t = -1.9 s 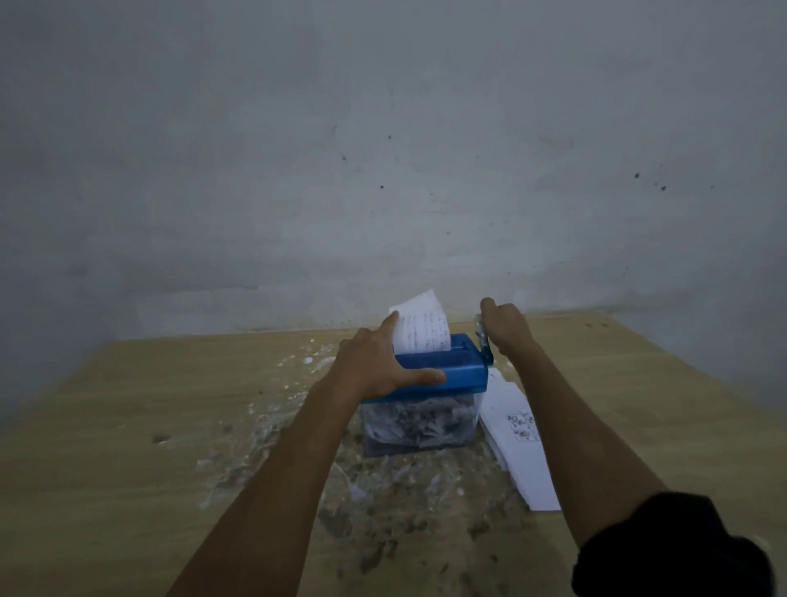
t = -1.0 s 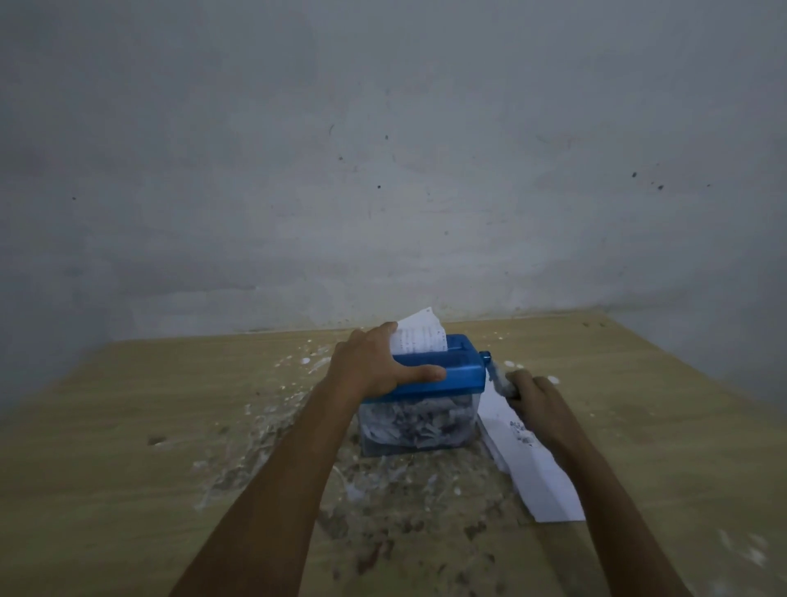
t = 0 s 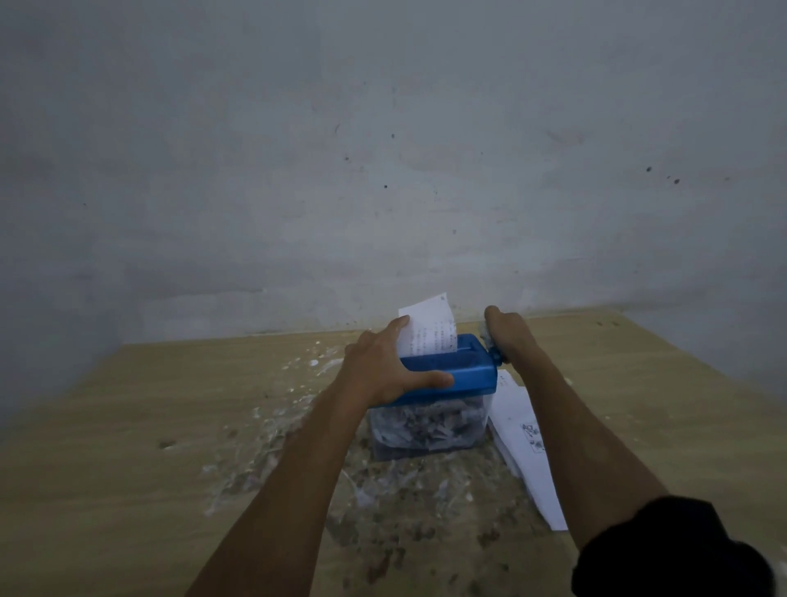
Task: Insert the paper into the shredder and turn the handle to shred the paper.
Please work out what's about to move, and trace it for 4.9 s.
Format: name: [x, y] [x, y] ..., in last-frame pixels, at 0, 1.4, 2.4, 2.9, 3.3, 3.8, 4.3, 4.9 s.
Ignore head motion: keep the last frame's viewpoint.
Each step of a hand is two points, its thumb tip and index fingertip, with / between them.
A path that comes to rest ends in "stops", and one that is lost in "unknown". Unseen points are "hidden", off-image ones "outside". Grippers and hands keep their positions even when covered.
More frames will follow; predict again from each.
white paper slip with lines of writing: [428, 329] [431, 339] [430, 344] [429, 343] [432, 349] hidden hidden hidden
left hand: [451, 378]/[407, 317] [451, 382]/[413, 318] [463, 377]/[413, 339] [453, 379]/[417, 333] [460, 380]/[420, 341] stops
right hand: [491, 311]/[488, 339] [504, 300]/[493, 329] [529, 368]/[528, 390] [513, 296]/[507, 327] [492, 372]/[489, 379] [531, 387]/[523, 415] [520, 299]/[523, 329] [522, 392]/[523, 397]

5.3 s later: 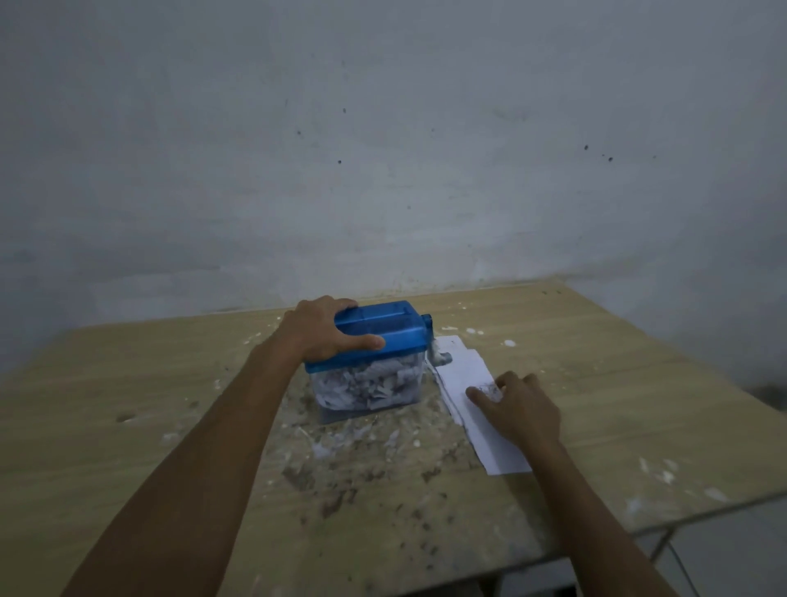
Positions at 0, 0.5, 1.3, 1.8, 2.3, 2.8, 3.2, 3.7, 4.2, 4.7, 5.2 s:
white paper slip with a square drawing: [481, 410] [479, 404] [497, 417] [500, 423] [501, 431] [502, 432] [502, 432] [499, 398] [426, 290] [357, 217] [345, 250]
left hand: [387, 341]/[356, 305] [377, 342]/[349, 304] [372, 356]/[356, 322] [374, 367]/[358, 331] [373, 365]/[359, 331] [370, 360]/[359, 334] [370, 364]/[357, 340] [369, 354]/[358, 338] [389, 286]/[389, 295] [345, 248]/[354, 259] [338, 276]/[336, 294]
right hand: [470, 388]/[498, 388] [466, 400]/[498, 387] [513, 395]/[510, 392] [517, 392]/[515, 377] [522, 385]/[520, 387] [524, 389]/[523, 394] [522, 388]/[523, 393] [522, 350]/[526, 350] [457, 250]/[458, 253] [397, 203]/[395, 207] [384, 226]/[382, 231]

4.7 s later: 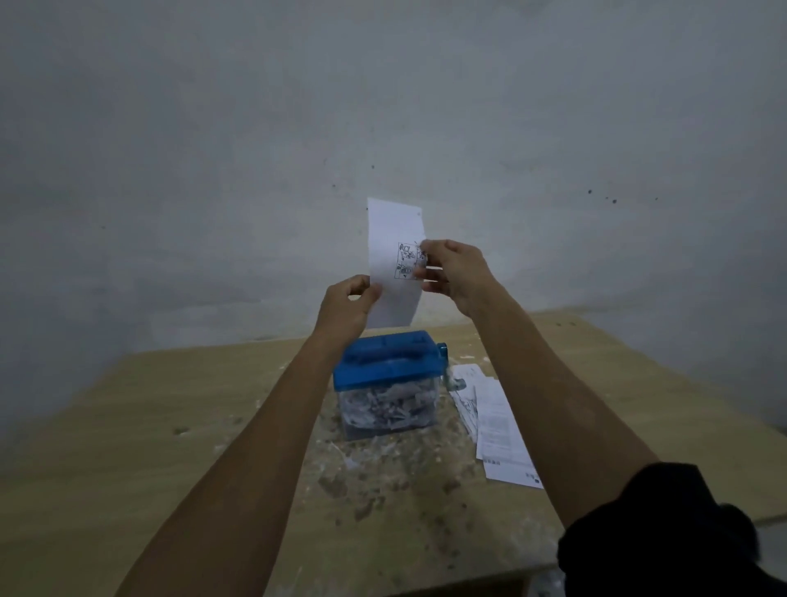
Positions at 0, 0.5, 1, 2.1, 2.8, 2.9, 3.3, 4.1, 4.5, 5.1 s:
white paper slip with a square drawing: [395, 262] [386, 288] [382, 294] [397, 323] [394, 324] [393, 324] [394, 332] [396, 335] [396, 333] [400, 325]
left hand: [378, 284]/[385, 294] [369, 308]/[368, 323] [365, 306]/[366, 317] [376, 317]/[368, 326] [395, 325]/[369, 318] [399, 333]/[369, 317] [407, 364]/[371, 326] [407, 369]/[376, 338] stops
right hand: [421, 247]/[420, 250] [409, 265]/[407, 269] [429, 295]/[422, 298] [456, 327]/[469, 365] [446, 298]/[443, 325] [443, 305]/[441, 328] [449, 372]/[448, 377] [469, 324]/[468, 348] [453, 300]/[446, 325] [458, 378]/[451, 384]

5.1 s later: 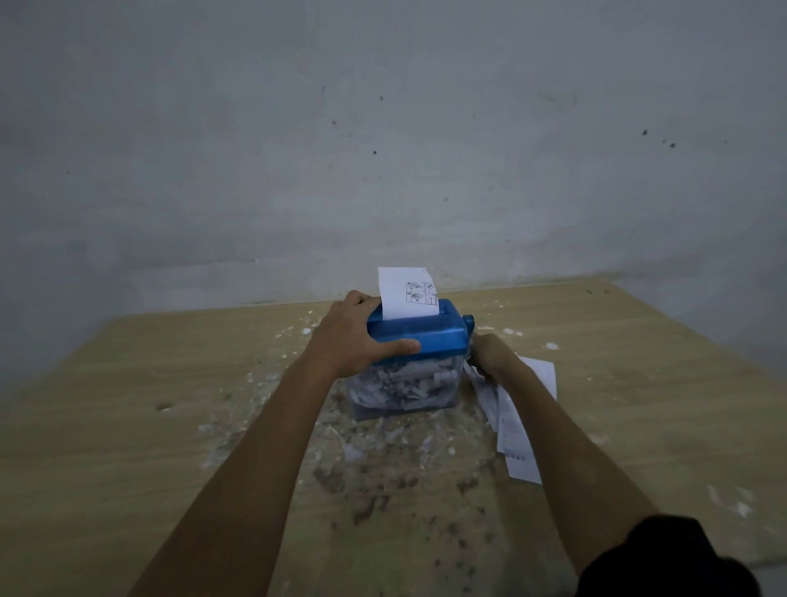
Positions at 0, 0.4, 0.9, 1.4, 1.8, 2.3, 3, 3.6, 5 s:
white paper slip with a square drawing: [408, 293] [410, 283] [412, 273] [416, 280] [419, 284] [419, 288] [420, 288] [421, 301] [422, 311]
right hand: [474, 354]/[467, 361] [486, 352]/[482, 372] [496, 284]/[489, 313] [460, 288]/[458, 304] [472, 344]/[472, 354] [495, 338]/[483, 364] [488, 258]/[477, 289] [473, 345]/[470, 353] [469, 282]/[469, 305]

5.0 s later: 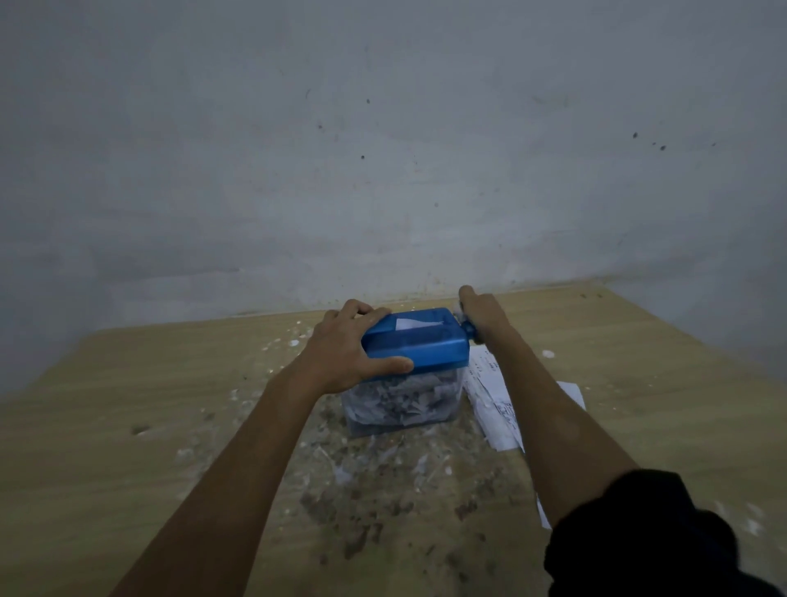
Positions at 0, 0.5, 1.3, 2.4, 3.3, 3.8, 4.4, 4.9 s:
blue-lidded hand-crank paper shredder: [406, 370] [404, 370] [406, 369] [373, 387] stops
white printed receipt: [572, 398] [572, 398] [572, 398] [576, 469] [581, 471] [583, 466] [396, 277] [351, 255]
left hand: [410, 359]/[387, 309] [416, 359]/[390, 308] [418, 357]/[386, 307] [382, 378]/[350, 323] [372, 396]/[346, 335] [373, 372]/[352, 332] [364, 281]/[363, 300] [340, 271]/[342, 280]
right hand: [463, 291]/[464, 315] [495, 367]/[496, 383] [473, 357]/[469, 365] [536, 412]/[578, 414] [556, 438]/[588, 416] [573, 387]/[570, 401] [439, 222]/[428, 237] [396, 230]/[389, 247]

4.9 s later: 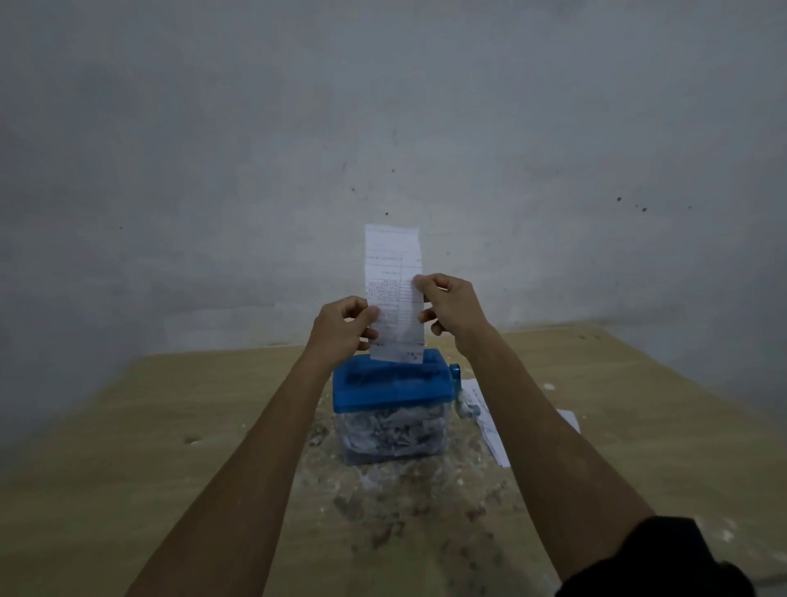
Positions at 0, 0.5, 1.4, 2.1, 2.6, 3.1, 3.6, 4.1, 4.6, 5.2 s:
white printed receipt: [395, 293] [390, 307] [406, 343] [405, 345] [402, 352] [401, 348] [401, 334] [403, 331] [407, 330] [411, 335]
left hand: [375, 305]/[375, 313] [379, 329]/[376, 341] [388, 338]/[373, 347] [415, 371]/[381, 354] [421, 381]/[381, 360] [421, 382]/[382, 360] [417, 384]/[390, 347] stops
right hand: [420, 275]/[413, 288] [431, 306]/[424, 317] [485, 348]/[478, 377] [455, 328]/[453, 350] [452, 388]/[451, 397] [475, 399]/[467, 397] [475, 323]/[460, 355] [451, 348]/[450, 363] [478, 409]/[473, 420] [473, 320]/[461, 351]

